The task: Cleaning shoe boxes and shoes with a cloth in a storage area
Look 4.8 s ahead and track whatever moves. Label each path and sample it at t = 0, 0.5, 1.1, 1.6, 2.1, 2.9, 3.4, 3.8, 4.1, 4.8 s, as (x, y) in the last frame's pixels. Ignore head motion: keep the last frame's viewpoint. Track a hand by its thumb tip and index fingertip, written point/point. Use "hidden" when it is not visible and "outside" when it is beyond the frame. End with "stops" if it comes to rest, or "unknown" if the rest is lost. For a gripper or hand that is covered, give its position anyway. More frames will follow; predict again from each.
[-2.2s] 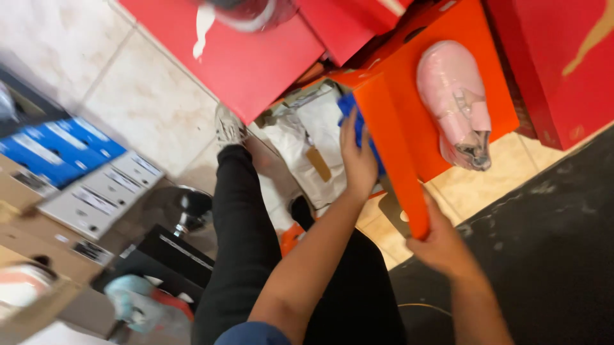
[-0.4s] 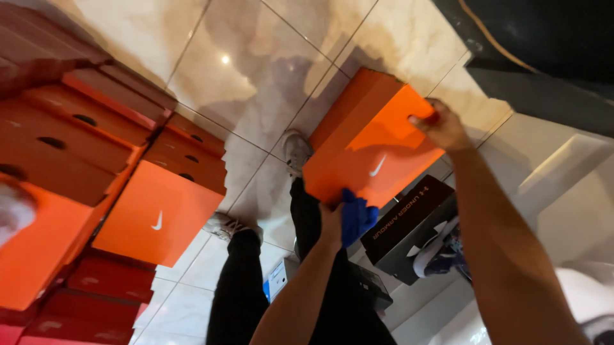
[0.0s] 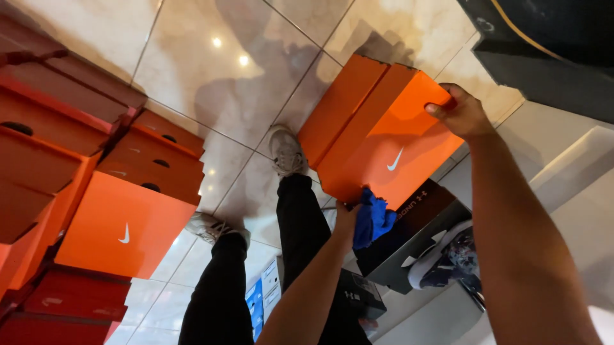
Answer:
blue cloth: (372, 219) (360, 216) (271, 218) (140, 232) (166, 213) outside hidden hidden outside outside
orange Nike shoe box: (391, 149) (380, 148) (374, 156) (374, 156) (374, 156) (374, 156) (374, 156) hidden hidden hidden
orange Nike shoe box: (126, 227) (126, 227) (126, 227) (126, 227) (141, 227) outside outside outside outside outside
left hand: (346, 199)/(355, 197) (359, 199)/(350, 192) (257, 223)/(255, 215) (149, 251)/(135, 249) (122, 244)/(122, 247) outside outside outside outside outside
right hand: (427, 108)/(436, 90) (414, 111)/(422, 94) (331, 205)/(331, 185) (174, 269)/(143, 240) (143, 203)/(160, 171) outside/(166, 337) unknown

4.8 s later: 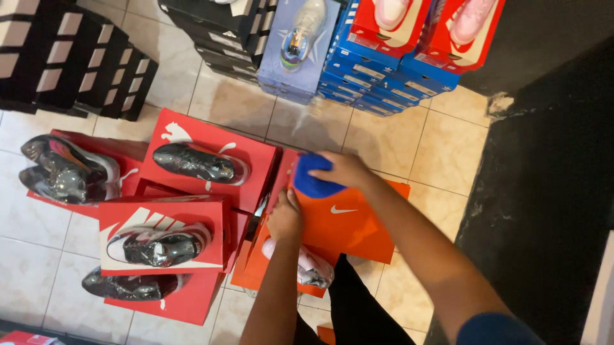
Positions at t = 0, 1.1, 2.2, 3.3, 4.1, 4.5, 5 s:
blue cloth: (317, 175) (342, 225) (384, 243) (385, 270) (349, 292) (286, 236) (310, 175)
orange Nike shoe box: (343, 210) (360, 212) (356, 212) (351, 211) (371, 219) (367, 218) (362, 218)
left hand: (292, 190)/(288, 193) (289, 195)/(276, 179) (319, 190)/(299, 187) (316, 191)/(294, 189) (324, 264)/(318, 232) (294, 233)/(275, 217) (305, 158)/(299, 157)
right hand: (313, 173)/(317, 155) (332, 239)/(320, 218) (394, 236)/(394, 228) (376, 249)/(366, 236) (359, 297)/(355, 274) (355, 243)/(367, 202) (345, 253)/(359, 200)

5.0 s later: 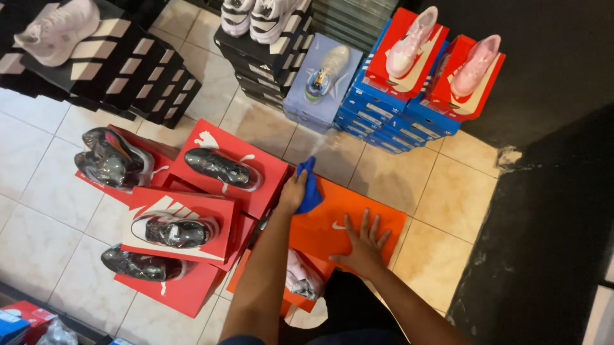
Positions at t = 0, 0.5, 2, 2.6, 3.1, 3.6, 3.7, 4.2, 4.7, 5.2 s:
blue cloth: (308, 188) (306, 187) (339, 219) (339, 156) (363, 138) (362, 135) (354, 129) (349, 133) (360, 252) (367, 331)
orange Nike shoe box: (343, 226) (342, 223) (363, 216) (364, 188) (366, 187) (368, 185) (366, 185) (365, 186) (347, 220) (339, 226)
left hand: (305, 172)/(301, 172) (303, 169)/(300, 173) (340, 224)/(332, 215) (362, 152)/(346, 152) (393, 143)/(381, 134) (395, 146)/(382, 129) (380, 129)/(362, 113) (380, 137)/(363, 122) (358, 241)/(358, 241) (361, 298)/(361, 305)
right hand: (327, 259)/(347, 214) (324, 256)/(344, 212) (406, 201)/(374, 172) (428, 169)/(398, 144) (432, 156)/(398, 135) (441, 154)/(404, 137) (441, 152)/(402, 137) (437, 154)/(399, 136) (386, 242)/(363, 196) (336, 217)/(333, 179)

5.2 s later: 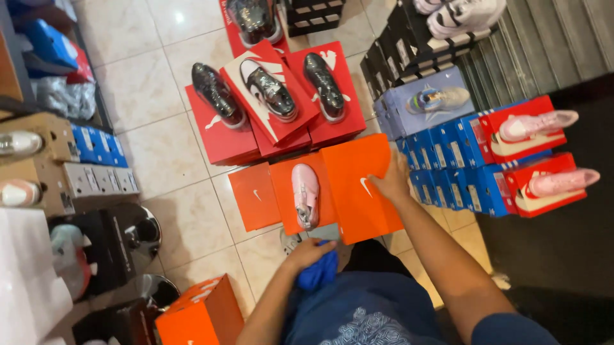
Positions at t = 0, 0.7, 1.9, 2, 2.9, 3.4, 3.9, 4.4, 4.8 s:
blue cloth: (318, 270) (389, 244) outside outside outside outside (268, 229) (242, 246) (247, 320)
orange Nike shoe box: (363, 188) (369, 186) outside outside (191, 341) outside stops
orange Nike shoe box: (255, 196) (255, 196) (255, 196) (255, 196) (255, 196) (255, 196) (249, 191) (235, 216) (234, 267)
left hand: (336, 245)/(327, 253) (367, 222)/(366, 228) outside outside outside outside (254, 219)/(262, 225) (225, 238)/(234, 240) (221, 306)/(242, 302)
right hand: (367, 179)/(388, 154) (371, 161)/(365, 148) (195, 322)/(189, 306) (186, 323)/(180, 308) (178, 319)/(176, 300) (210, 259)/(210, 251) (241, 179)/(241, 163) (230, 202)/(230, 190) (224, 236)/(226, 212)

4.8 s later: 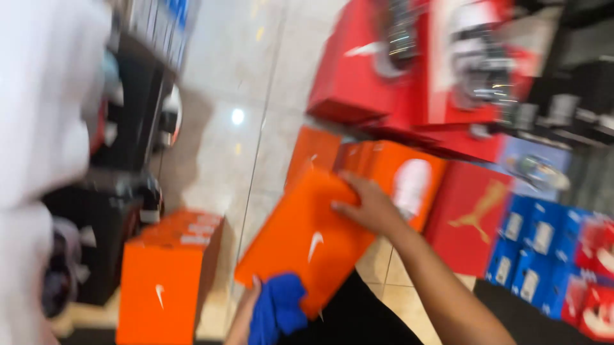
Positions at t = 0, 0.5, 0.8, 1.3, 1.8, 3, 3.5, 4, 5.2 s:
blue cloth: (278, 307) (456, 326) (476, 307) (539, 270) (493, 244) (469, 248) (449, 232) (491, 212) (533, 233)
orange Nike shoe box: (310, 243) (512, 275) (509, 252) (543, 255) (479, 241) (505, 241) (501, 240) (509, 239) (503, 236)
left hand: (256, 275)/(274, 279) (449, 294)/(458, 291) (474, 284)/(448, 267) (546, 273)/(529, 251) (442, 247)/(438, 234) (463, 250)/(432, 257) (451, 247)/(424, 254) (455, 247)/(433, 243) (458, 248)/(443, 243)
right hand: (335, 205)/(341, 174) (566, 240)/(559, 209) (537, 216)/(533, 193) (537, 283)/(544, 254) (497, 269)/(494, 248) (460, 228)/(452, 208) (442, 218)/(429, 202) (496, 237)/(481, 223) (537, 268)/(531, 248)

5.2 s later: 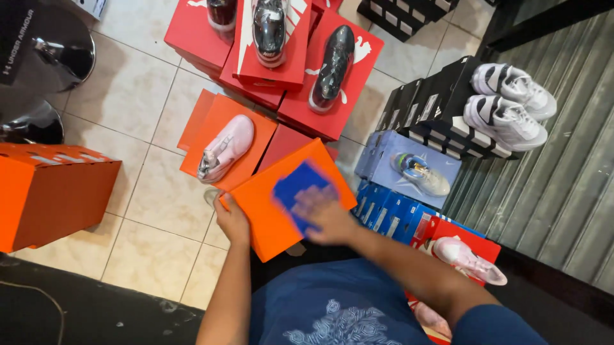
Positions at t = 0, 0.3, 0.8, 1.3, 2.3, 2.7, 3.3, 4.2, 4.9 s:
blue cloth: (303, 195) (326, 155) (365, 214) (352, 194) (273, 243) (285, 256) (271, 243) (282, 193) (248, 205)
orange Nike shoe box: (291, 198) (289, 199) (289, 201) (299, 199) (300, 215) (300, 206) (308, 208) (305, 214) (277, 219)
left hand: (227, 193)/(223, 190) (240, 189)/(222, 192) (278, 180)/(258, 166) (287, 179)/(267, 176) (275, 243)/(271, 225) (267, 247)/(258, 243) (258, 236)/(254, 234) (279, 171)/(280, 177) (251, 183)/(261, 181)
right hand: (304, 230)/(292, 205) (314, 164)/(317, 142) (364, 195)/(376, 206) (347, 190)/(362, 193) (294, 235)/(270, 224) (313, 196)/(320, 146) (318, 197)/(323, 148) (316, 199)/(326, 150) (311, 224)/(332, 201)

